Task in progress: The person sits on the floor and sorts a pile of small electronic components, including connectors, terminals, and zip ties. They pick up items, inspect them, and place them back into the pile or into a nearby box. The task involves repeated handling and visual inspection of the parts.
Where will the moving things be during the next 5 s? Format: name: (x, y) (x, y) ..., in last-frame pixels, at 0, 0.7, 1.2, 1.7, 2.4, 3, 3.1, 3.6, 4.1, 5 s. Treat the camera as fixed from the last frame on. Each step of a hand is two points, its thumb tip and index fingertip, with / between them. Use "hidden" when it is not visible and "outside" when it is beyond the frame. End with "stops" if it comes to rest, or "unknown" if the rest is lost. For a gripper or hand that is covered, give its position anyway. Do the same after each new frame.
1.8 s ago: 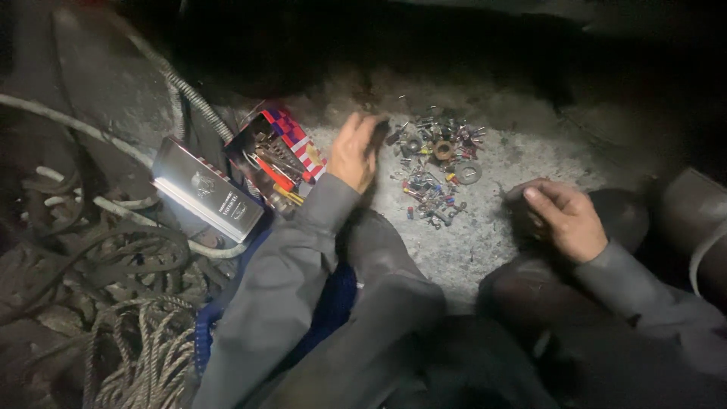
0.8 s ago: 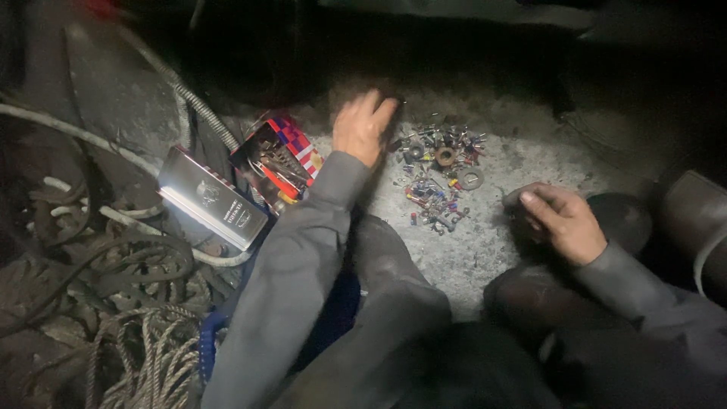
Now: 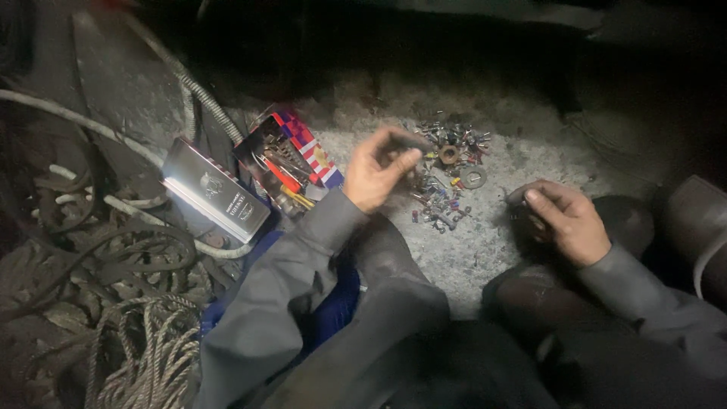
left hand: (416, 157)/(416, 144) (399, 133)/(403, 119) (396, 180)/(403, 174) (302, 212)/(307, 203) (368, 139)/(370, 116) (421, 121)/(426, 116) (423, 124)/(424, 116) (367, 210)/(369, 204) (266, 210)/(266, 199) (424, 195)/(428, 190)
right hand: (531, 197)/(514, 202) (530, 197)/(518, 214) (526, 197)/(514, 210) (541, 196)/(530, 210) (540, 200)/(523, 203) (532, 202)/(514, 207) (533, 202)/(515, 207) (529, 202)/(512, 203) (540, 204)/(536, 233) (521, 216)/(511, 219)

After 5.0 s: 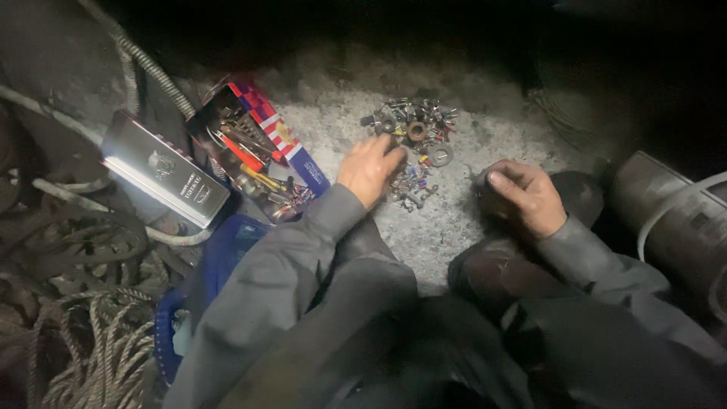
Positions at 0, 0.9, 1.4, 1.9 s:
left hand: (396, 161)/(399, 156) (323, 101)/(315, 80) (281, 150)/(265, 149) (376, 112)/(374, 93)
right hand: (490, 179)/(481, 183) (507, 177)/(496, 178) (503, 174)/(493, 176) (500, 174)/(488, 182)

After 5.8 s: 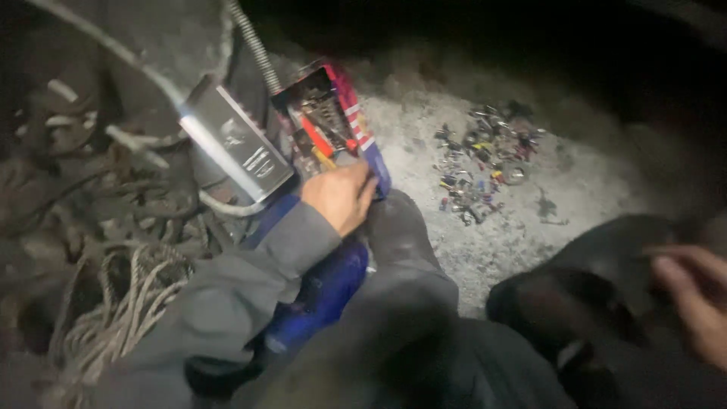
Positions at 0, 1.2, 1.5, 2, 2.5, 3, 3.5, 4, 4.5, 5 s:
small thin screw: (650, 252) (542, 226) (538, 228) (520, 239) (561, 237) (613, 234) (557, 223) (532, 220) (509, 218) (508, 230)
left hand: (369, 184)/(364, 180) (464, 159)/(468, 140) (463, 190)/(474, 165) (530, 257)/(536, 227) (491, 193)/(497, 175) (498, 188)/(508, 170) (523, 216)/(523, 187) (472, 218)/(477, 209) (478, 218)/(480, 211) (490, 237)/(491, 224)
right hand: (659, 265)/(648, 255) (549, 232)/(543, 232) (545, 234)/(542, 231) (528, 253)/(520, 247) (692, 328)/(690, 297) (616, 246)/(619, 232) (596, 247)/(591, 225) outside (525, 227)/(522, 214) (519, 237)/(516, 221)

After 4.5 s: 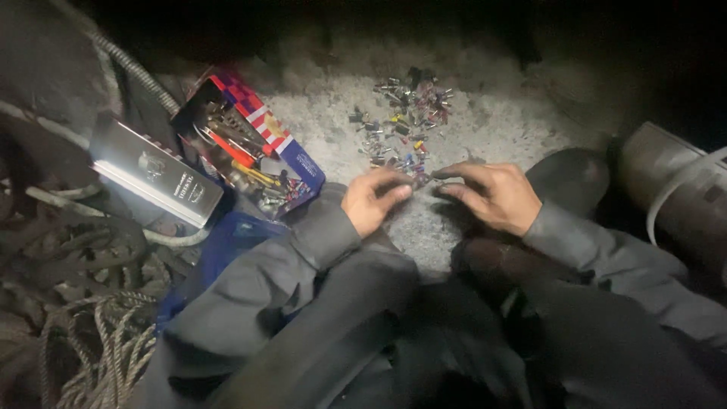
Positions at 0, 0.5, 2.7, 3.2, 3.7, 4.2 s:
left hand: (407, 190)/(409, 181) (417, 207)/(416, 194) (359, 222)/(359, 207) (252, 111)/(238, 93) (256, 136)/(244, 121) (253, 196)/(265, 171)

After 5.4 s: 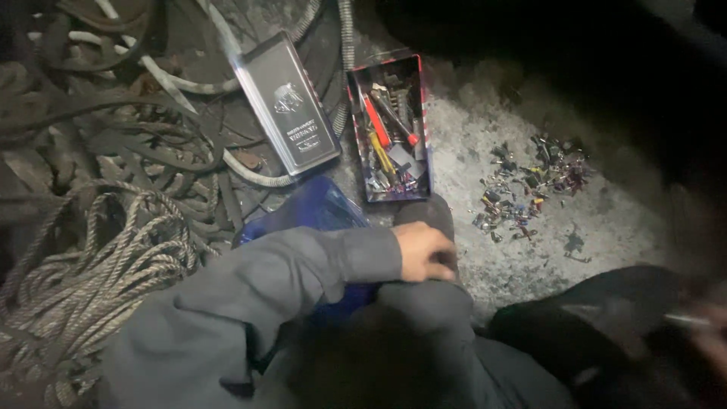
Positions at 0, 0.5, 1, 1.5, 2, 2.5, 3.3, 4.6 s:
left hand: (447, 275)/(448, 262) (390, 225)/(379, 215) (437, 230)/(432, 220) (506, 210)/(510, 202) (505, 215)/(515, 211) (515, 234)/(517, 221) (532, 229)/(530, 220) (551, 215)/(550, 197)

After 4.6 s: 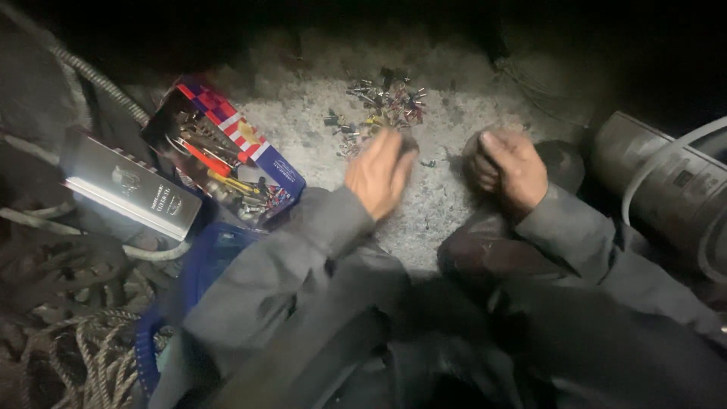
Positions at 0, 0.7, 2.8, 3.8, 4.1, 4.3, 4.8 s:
left hand: (415, 156)/(407, 140) (368, 193)/(363, 179) (342, 150)/(344, 146) (387, 154)/(382, 141) (394, 92)/(388, 69) (390, 94)/(384, 76) (327, 140)/(331, 129)
right hand: (482, 138)/(483, 157) (477, 161)/(472, 152) (641, 213)/(614, 202) (485, 174)/(478, 188) (482, 151)/(481, 182) (469, 162)/(465, 181) (461, 156)/(459, 177)

